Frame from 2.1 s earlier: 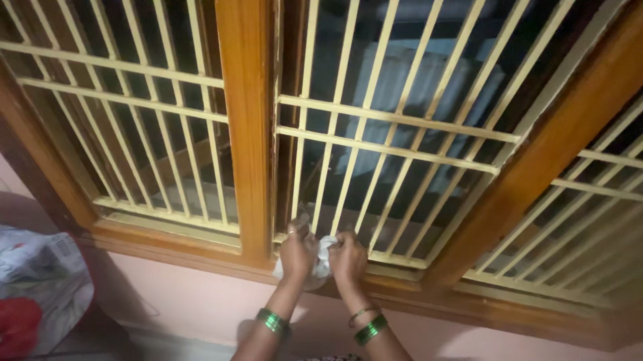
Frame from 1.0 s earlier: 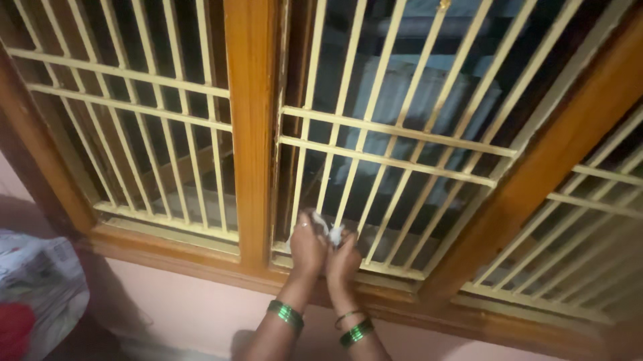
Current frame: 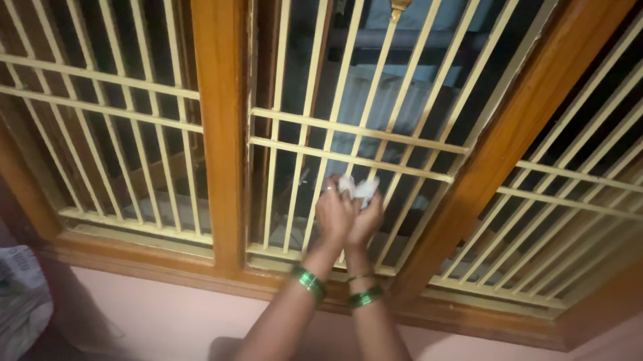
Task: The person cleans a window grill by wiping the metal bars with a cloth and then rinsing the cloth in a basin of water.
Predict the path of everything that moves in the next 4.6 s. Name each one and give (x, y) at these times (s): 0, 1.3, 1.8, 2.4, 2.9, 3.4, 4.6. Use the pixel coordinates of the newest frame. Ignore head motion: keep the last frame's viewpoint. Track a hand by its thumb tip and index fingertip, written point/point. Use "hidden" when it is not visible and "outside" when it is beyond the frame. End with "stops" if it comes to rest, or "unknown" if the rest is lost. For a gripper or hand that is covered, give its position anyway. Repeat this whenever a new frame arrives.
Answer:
white cloth: (359, 191) (339, 242) (348, 229) (341, 234) (350, 212) (344, 228) (339, 237)
left hand: (351, 193)/(336, 175) (330, 243)/(329, 243) (333, 224)/(327, 211) (332, 234)/(332, 228) (332, 206)/(327, 198) (340, 225)/(338, 215) (338, 238)/(331, 234)
right hand: (347, 189)/(363, 184) (349, 243)/(353, 237) (361, 215)/(362, 210) (350, 234)/(351, 230) (360, 199)/(365, 196) (348, 233)/(350, 228) (342, 240)/(351, 236)

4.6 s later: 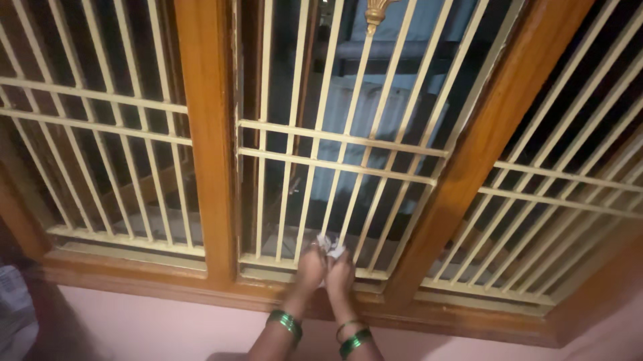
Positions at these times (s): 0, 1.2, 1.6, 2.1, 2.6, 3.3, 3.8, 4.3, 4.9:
white cloth: (329, 249) (388, 201) (364, 260) (373, 247) (372, 233) (360, 274) (318, 284) (254, 269) (353, 295)
left hand: (327, 250)/(320, 246) (381, 198)/(376, 196) (361, 256)/(355, 255) (362, 243)/(359, 239) (371, 236)/(366, 232) (350, 280)/(351, 282) (299, 303)/(308, 290) (254, 279)/(255, 274) (338, 315)/(346, 309)
right hand: (331, 252)/(341, 248) (395, 199)/(400, 203) (368, 261)/(373, 259) (389, 238)/(396, 236) (374, 236)/(386, 237) (376, 282)/(372, 282) (329, 289)/(331, 288) (261, 279)/(264, 270) (358, 308)/(366, 298)

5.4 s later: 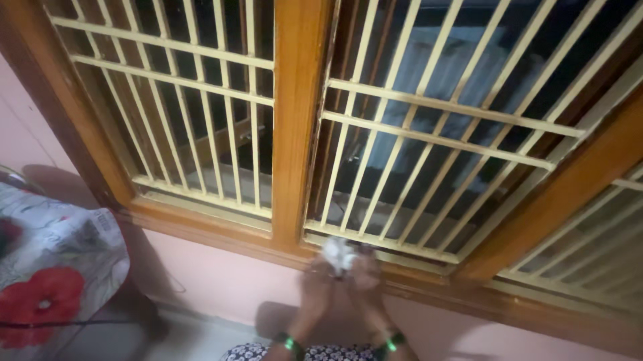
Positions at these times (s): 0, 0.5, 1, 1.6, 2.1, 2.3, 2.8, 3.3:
white cloth: (339, 255) (305, 267) (343, 268) (317, 169) (291, 52) (288, 66) (279, 171) (291, 181)
left hand: (328, 280)/(331, 278) (288, 277)/(287, 268) (322, 269)/(313, 273) (285, 147)/(266, 130) (345, 63)/(315, 37) (334, 86)/(305, 67) (313, 179)/(310, 202) (315, 175)/(309, 171)
right hand: (357, 278)/(360, 270) (327, 276)/(328, 274) (364, 285)/(369, 272) (428, 157)/(437, 133) (535, 63)/(560, 51) (544, 63)/(562, 67) (534, 58)/(553, 61) (535, 56)/(551, 63)

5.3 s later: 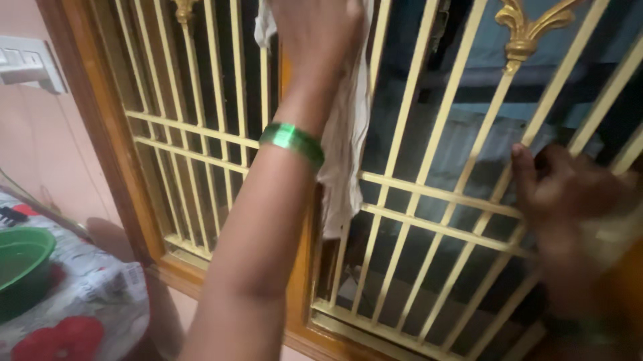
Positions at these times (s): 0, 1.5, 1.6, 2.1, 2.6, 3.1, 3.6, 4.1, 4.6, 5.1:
white cloth: (342, 120) (328, 103) (321, 141) (333, 114) (326, 142) (320, 170) (339, 47) (364, 58) (386, 67) (363, 197)
left hand: outside/(336, 9) (353, 21)/outside (339, 118)/(329, 104) (342, 54)/(316, 45) unknown
right hand: (524, 168)/(543, 177) (503, 153)/(521, 169) (505, 153)/(522, 169) (510, 155)/(528, 172) (507, 149)/(524, 170) (508, 150)/(525, 166) (513, 151)/(525, 165) (505, 150)/(530, 156) (508, 147)/(520, 159) (509, 149)/(525, 165)

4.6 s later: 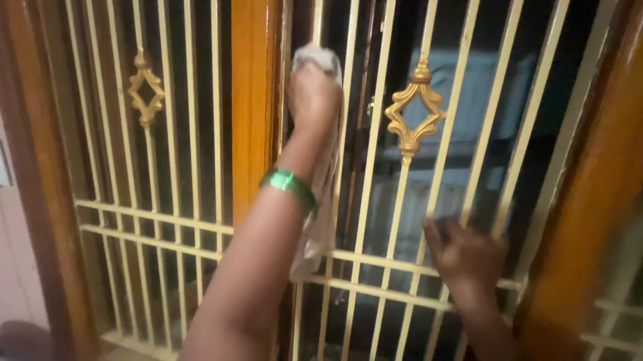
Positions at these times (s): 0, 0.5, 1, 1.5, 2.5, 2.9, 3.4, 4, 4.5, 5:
white cloth: (323, 160) (312, 275) (312, 248) (323, 185) (324, 249) (318, 187) (314, 279) (353, 195) (370, 137) (349, 182)
left hand: (324, 81)/(324, 80) (310, 220)/(306, 217) (312, 188)/(314, 187) (323, 98)/(320, 93) (329, 187)/(325, 183) (318, 103)/(314, 100) (316, 222)/(314, 224) (364, 125)/(351, 125) (355, 49)/(351, 50) (355, 90)/(350, 86)
right hand: (425, 225)/(439, 234) (424, 228)/(442, 240) (422, 225)/(439, 236) (422, 227)/(437, 235) (463, 170)/(522, 131) (466, 154)/(496, 116) (473, 153)/(493, 145) (471, 160)/(491, 152) (473, 161)/(496, 151) (476, 161)/(500, 155)

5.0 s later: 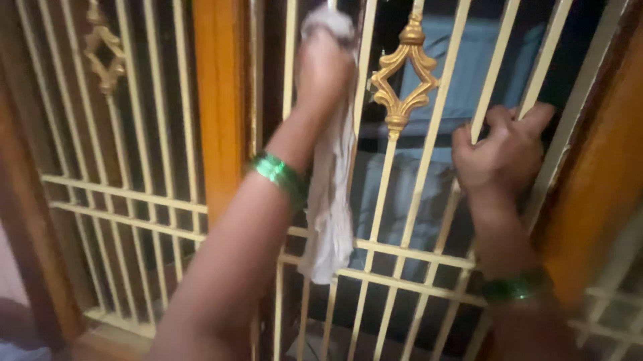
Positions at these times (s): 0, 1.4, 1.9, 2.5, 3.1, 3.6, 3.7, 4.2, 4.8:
white cloth: (332, 155) (331, 214) (344, 172) (325, 265) (326, 266) (357, 147) (354, 159) (399, 161) (382, 163)
left hand: (339, 51)/(333, 47) (335, 138)/(332, 137) outside/(352, 13) (333, 197)/(332, 200) (332, 212)/(328, 209) (375, 40)/(374, 34) (385, 30)/(382, 23) (393, 25)/(387, 21) (395, 65)/(380, 59)
right hand: (468, 131)/(495, 125) (470, 126)/(490, 125) (471, 129)/(491, 130) (474, 132)/(493, 136) (476, 129)/(494, 134) (482, 141)/(507, 137) (478, 140)/(503, 136) (475, 138)/(499, 137) (483, 140)/(501, 137)

